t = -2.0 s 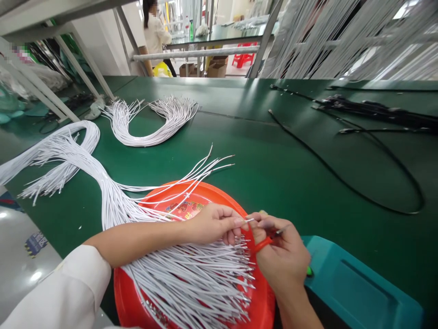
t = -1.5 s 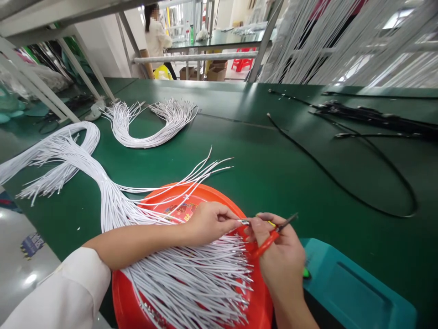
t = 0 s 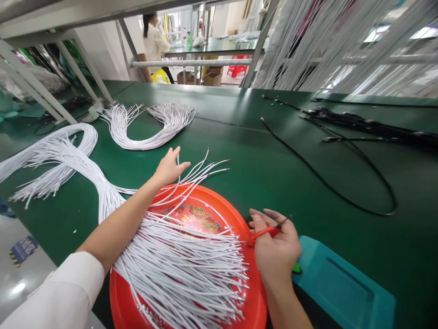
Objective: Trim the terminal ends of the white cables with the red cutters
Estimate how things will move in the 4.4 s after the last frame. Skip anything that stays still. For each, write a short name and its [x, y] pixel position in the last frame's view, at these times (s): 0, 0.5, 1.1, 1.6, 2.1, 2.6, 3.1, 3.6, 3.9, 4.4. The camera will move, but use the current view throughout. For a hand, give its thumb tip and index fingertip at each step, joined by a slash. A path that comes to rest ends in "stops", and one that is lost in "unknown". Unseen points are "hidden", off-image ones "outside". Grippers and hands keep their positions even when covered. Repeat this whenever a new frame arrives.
red-handled cutters: [268, 230] [260, 225] [264, 227] [270, 231] [260, 234] [257, 238] [246, 238] [260, 236] [258, 239] [262, 238]
white cable: hidden hidden hidden [232, 230] [231, 208] [238, 215] [233, 223] [239, 220] stops
left hand: [188, 161]/[180, 147] [227, 238]/[223, 239] [228, 234]/[227, 237] [232, 230]/[232, 234] [237, 213]/[235, 212] [238, 220]/[232, 226] [233, 222]/[228, 232] [236, 223]/[236, 230] [237, 226]/[234, 232] [237, 224]/[236, 227]
right hand: [255, 213]/[265, 213] [255, 210]/[257, 209] [260, 210]/[261, 210] [265, 211]/[267, 212] [257, 214]/[258, 214] [247, 217]/[251, 217] [241, 223]/[240, 222] [246, 216]/[253, 220] stops

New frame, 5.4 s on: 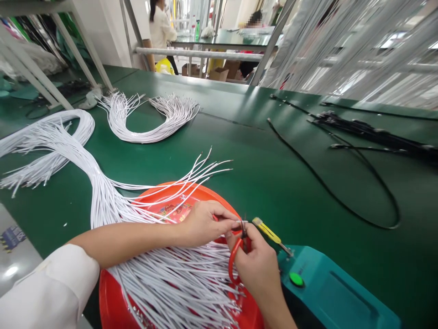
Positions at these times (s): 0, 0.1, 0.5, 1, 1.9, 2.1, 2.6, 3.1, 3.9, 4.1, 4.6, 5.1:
red-handled cutters: [239, 245] [238, 245] [237, 245] [257, 246] [250, 248] [261, 247] [249, 250] [252, 246] [260, 244] [251, 246] [267, 247] [244, 240]
white cable: [237, 222] [237, 222] [236, 222] [241, 222] [238, 224] [238, 224] [238, 226] [237, 230] [235, 224] [234, 226] [228, 229] [226, 203]
left hand: [238, 223]/[239, 227] [237, 224]/[239, 227] [236, 227]/[237, 228] [237, 222]/[233, 223] [238, 228]/[233, 228] [237, 227]/[232, 226] [237, 229]/[234, 231] [238, 234]/[234, 238] [232, 225]/[232, 227] [233, 227]/[232, 229] [231, 227]/[226, 232] [227, 207]/[227, 207]
right hand: [227, 231]/[229, 233] [227, 231]/[230, 236] [227, 233]/[229, 238] [242, 225]/[249, 225] [242, 230]/[247, 231] [243, 228]/[252, 229] [242, 232]/[244, 231] [242, 228]/[245, 224] [242, 225]/[250, 222] [239, 227]/[243, 224] [244, 239]/[228, 230] [239, 227]/[238, 221]

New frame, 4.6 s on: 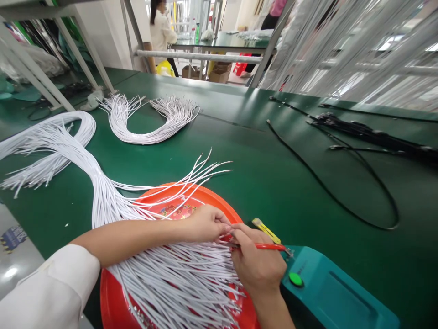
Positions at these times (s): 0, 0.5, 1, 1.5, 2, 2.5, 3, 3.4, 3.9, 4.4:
red-handled cutters: [267, 247] [244, 240] [251, 238] [261, 240] [268, 241] [273, 245] [262, 250] [265, 246] stops
white cable: [229, 229] [227, 204] [200, 161] [204, 172] hidden hidden hidden hidden hidden hidden
left hand: [231, 227]/[226, 232] [227, 207]/[227, 207] [202, 163]/[202, 160] [207, 186]/[209, 178] [226, 213]/[228, 206] [235, 222]/[238, 229] [237, 229]/[236, 237] [238, 228]/[236, 230] [236, 229]/[236, 230] [236, 230]/[237, 235]
right hand: [244, 239]/[228, 230] [239, 227]/[238, 221] [241, 223]/[245, 221] [250, 222]/[255, 222] [256, 221]/[260, 222] [256, 222]/[264, 224] [248, 230]/[255, 229] [250, 225]/[258, 227] stops

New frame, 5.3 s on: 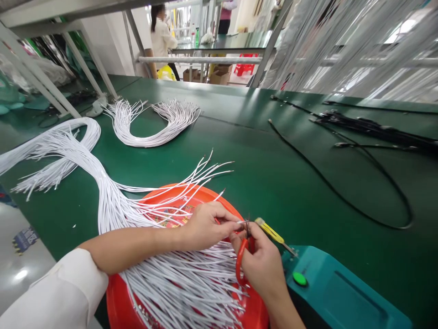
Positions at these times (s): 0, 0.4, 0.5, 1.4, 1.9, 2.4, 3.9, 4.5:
red-handled cutters: [243, 247] [240, 246] [239, 246] [239, 248] [250, 251] [256, 246] [260, 246] [263, 244]
right hand: [230, 233]/[233, 234] [230, 234]/[231, 237] [231, 234]/[231, 235] [231, 236]/[230, 237] [235, 235]/[237, 232] [241, 228]/[251, 227] [245, 228]/[255, 232] [245, 225]/[256, 228]

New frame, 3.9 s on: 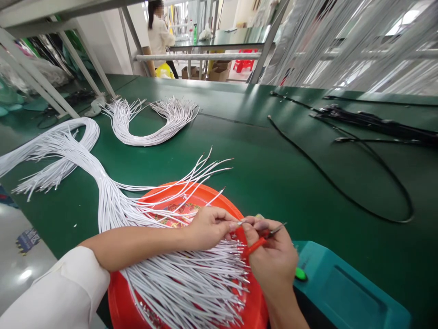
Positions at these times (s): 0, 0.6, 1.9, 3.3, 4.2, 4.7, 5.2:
red-handled cutters: [259, 242] [263, 240] [256, 244] [270, 236] [282, 241] [267, 240] [266, 238]
white cable: [240, 223] [241, 222] [240, 222] [193, 146] hidden hidden hidden
left hand: [238, 226]/[238, 230] [236, 224]/[238, 229] [236, 222]/[236, 231] [206, 152]/[211, 146] [238, 222]/[239, 222] [236, 224]/[240, 224] [236, 223]/[237, 222]
right hand: [244, 224]/[254, 228] [245, 222]/[255, 224] [244, 226]/[252, 227] [256, 217]/[262, 217] [264, 220]/[272, 218] [249, 220]/[260, 222] [247, 220]/[261, 225]

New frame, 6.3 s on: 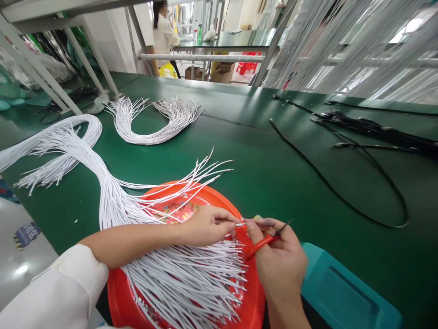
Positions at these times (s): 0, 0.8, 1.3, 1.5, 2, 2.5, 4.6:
red-handled cutters: [265, 240] [248, 239] [263, 243] [244, 243] [239, 243] [239, 245] hidden
white cable: [240, 224] [232, 223] [236, 217] [235, 214] [236, 221] [233, 217] [242, 226]
left hand: [238, 227]/[241, 228] [229, 224]/[232, 230] [234, 220]/[234, 222] [234, 218]/[236, 221] [236, 224]/[235, 228] [229, 218]/[234, 223] [236, 226]/[237, 225]
right hand: [248, 220]/[259, 222] [242, 229]/[243, 225] [244, 224]/[250, 225] [226, 234]/[228, 231] [225, 235]/[225, 235] [225, 235]/[225, 235] unknown

